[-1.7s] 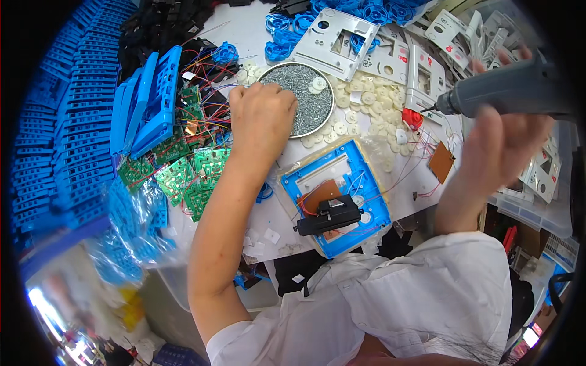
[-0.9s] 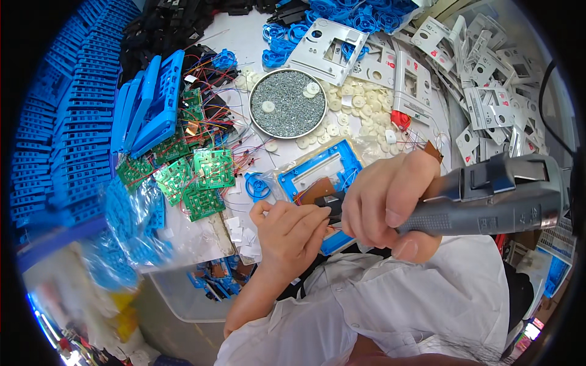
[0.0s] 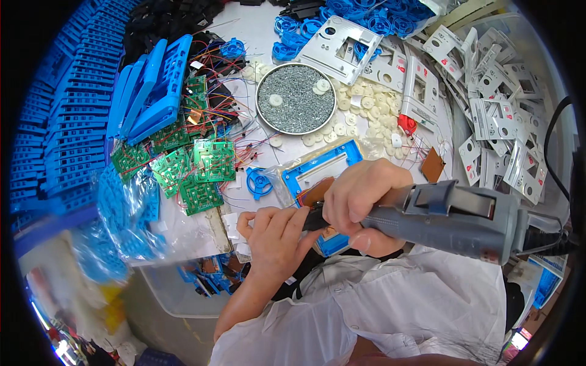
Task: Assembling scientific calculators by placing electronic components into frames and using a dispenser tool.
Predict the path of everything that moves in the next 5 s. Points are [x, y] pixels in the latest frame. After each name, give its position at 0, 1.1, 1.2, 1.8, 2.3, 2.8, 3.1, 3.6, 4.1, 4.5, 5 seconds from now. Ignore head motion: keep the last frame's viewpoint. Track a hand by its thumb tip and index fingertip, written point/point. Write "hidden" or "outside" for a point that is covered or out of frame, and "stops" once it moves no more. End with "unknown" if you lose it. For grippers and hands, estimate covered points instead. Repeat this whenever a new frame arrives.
gray electric screwdriver: [440, 220] [409, 221] [411, 203] [474, 74] stops
black motor module: [318, 217] [316, 217] [319, 217] [315, 174] [320, 166] [330, 160] [335, 168] [335, 167] [328, 170] [328, 170] [340, 166]
brown circuit board: [317, 192] [317, 192] [317, 192] [317, 192] [323, 205] [333, 204] [328, 203] [333, 203] [343, 202] stops
left hand: [314, 233]/[305, 207] [318, 231]/[309, 209] [320, 230]/[309, 208] [299, 187]/[298, 177] [305, 202]/[296, 190] [313, 206]/[310, 202] [326, 227]/[323, 208] [329, 224]/[325, 209] [319, 208]/[314, 178] [314, 209]/[312, 186] [312, 206]/[308, 182]
right hand: [344, 244]/[353, 213] [321, 244]/[328, 214] [331, 245]/[329, 201] [347, 185]/[355, 141] [342, 172]/[330, 141] [343, 149]/[332, 145] [343, 153]/[333, 153] [346, 176]/[330, 149] [339, 179]/[322, 153] [340, 181]/[326, 155] [361, 202]/[346, 175]

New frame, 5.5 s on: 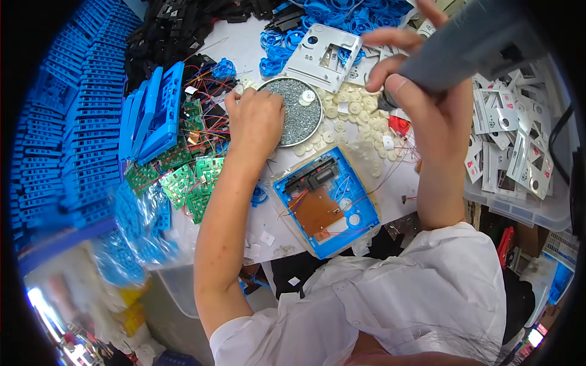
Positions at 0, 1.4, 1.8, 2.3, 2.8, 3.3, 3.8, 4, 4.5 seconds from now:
gray electric screwdriver: [462, 48] [396, 137] [441, 77] [468, 43] stops
blue plastic housing with electronics: [327, 202] [327, 202] [329, 208] [230, 312] [229, 283] hidden hidden hidden hidden
black motor module: [310, 178] [310, 178] [317, 182] [206, 306] hidden hidden hidden hidden hidden
brown circuit board: [315, 210] [315, 210] [319, 224] [228, 324] hidden hidden hidden hidden hidden
left hand: [282, 108]/[275, 111] [326, 183]/[319, 172] [322, 191]/[314, 172] [217, 316]/[201, 289] [224, 291]/[221, 293] [265, 291]/[261, 279] [320, 240]/[322, 227] [336, 225]/[339, 207] [332, 219]/[335, 203]
right hand: [392, 80]/[416, 6] [316, 162]/[322, 142] [364, 122]/[341, 60] [368, 125]/[358, 105] [323, 68]/[317, 59] [280, 63]/[290, 59] [336, 199]/[348, 195] [336, 194]/[346, 189] [341, 196]/[349, 194]

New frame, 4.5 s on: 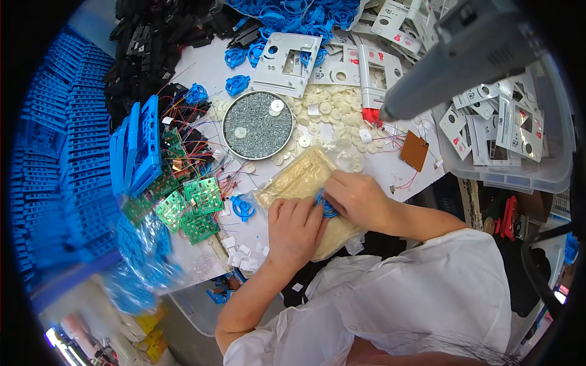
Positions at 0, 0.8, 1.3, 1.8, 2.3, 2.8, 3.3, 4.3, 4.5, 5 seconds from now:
silver printed faceplate: [380, 79] [383, 84] [453, 124] [251, 224] [252, 219] [257, 226] [266, 234] [258, 245] [258, 247] [263, 248]
blue plastic keypad frame: hidden [110, 163] [119, 159] [155, 176] [241, 197] [248, 213] [254, 217] [251, 228] [252, 230] [256, 233]
left hand: [323, 221]/[322, 205] [259, 203]/[256, 185] [118, 161]/[120, 178] [176, 223]/[145, 211] [240, 244]/[228, 217] [256, 266]/[222, 238] [262, 269]/[227, 239] [239, 273]/[219, 246] [239, 278]/[225, 251] [239, 276]/[230, 253]
right hand: [327, 197]/[334, 194] [395, 78]/[398, 68] [478, 114]/[474, 98] [314, 167]/[297, 170] [289, 190]/[280, 192] [298, 218]/[282, 156] [303, 222]/[283, 153] [295, 244]/[272, 178] [293, 245]/[271, 183] [295, 243]/[275, 189]

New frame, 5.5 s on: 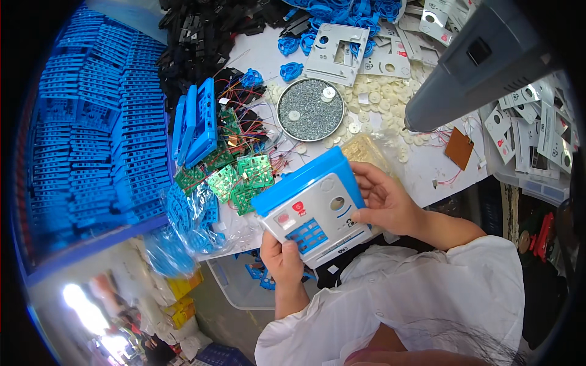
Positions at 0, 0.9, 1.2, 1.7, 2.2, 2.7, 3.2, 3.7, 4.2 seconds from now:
silver printed faceplate: [319, 218] [322, 241] [317, 222] [325, 237] [347, 214] [352, 215] [353, 219] [353, 235] [353, 249]
blue plastic keypad frame: [312, 203] [315, 228] [311, 209] [327, 237] [350, 216] [355, 217] [356, 222] [359, 251] [362, 262]
left hand: [286, 244]/[282, 216] [265, 246]/[277, 214] [265, 224]/[272, 202] [269, 211]/[295, 186] [320, 221]/[279, 186] [328, 224]/[288, 189] unknown
right hand: [354, 219]/[340, 166] [358, 236]/[335, 183] [353, 220]/[337, 167] [368, 249]/[352, 250] [368, 189]/[354, 158] [368, 182]/[348, 160] [371, 185]/[351, 163] [366, 244]/[340, 209] [361, 247]/[339, 239]

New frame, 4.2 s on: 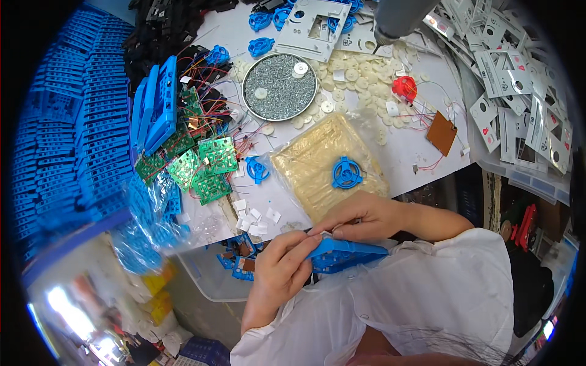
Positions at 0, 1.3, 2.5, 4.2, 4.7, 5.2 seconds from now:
silver printed faceplate: [328, 240] [335, 175] [332, 165] [325, 161] stops
blue plastic keypad frame: [339, 253] [336, 177] [334, 167] [326, 164] stops
small white plastic disc: hidden hidden hidden [332, 196] [354, 180] [352, 178]
left hand: [307, 257]/[317, 236] [296, 196]/[275, 169] [298, 183]/[290, 152] [334, 202]/[340, 209] [335, 204]/[335, 183] [340, 205]/[343, 183]
right hand: [337, 238]/[312, 229] [354, 172]/[356, 114] [358, 170]/[358, 126] [345, 206]/[345, 192] [362, 182]/[370, 178] [361, 183]/[362, 178]

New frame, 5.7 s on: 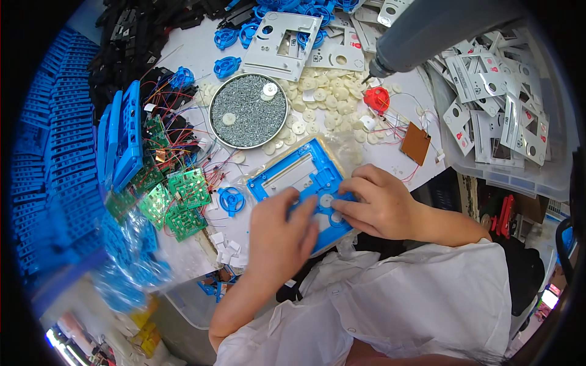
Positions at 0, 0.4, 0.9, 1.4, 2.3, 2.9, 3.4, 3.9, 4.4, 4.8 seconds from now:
gray electric screwdriver: [440, 27] [440, 27] [422, 23] [477, 206] [463, 205] [426, 203] [417, 200] [417, 208] [398, 220] [424, 191]
left hand: [310, 221]/[313, 200] [246, 116]/[242, 114] [310, 182]/[305, 182] [330, 215]/[331, 210] [335, 239]/[327, 207] [334, 238]/[325, 211] [332, 238]/[325, 210] [328, 240]/[327, 211] [323, 236]/[331, 212] [299, 240]/[304, 221]
right hand: [348, 218]/[336, 207] [427, 182]/[496, 132] [404, 65]/outside [386, 267]/[364, 228] [375, 241]/[358, 206] [342, 233]/[328, 206] [337, 229]/[326, 205] [336, 234]/[328, 209] [329, 233]/[335, 224] [351, 232]/[335, 208]

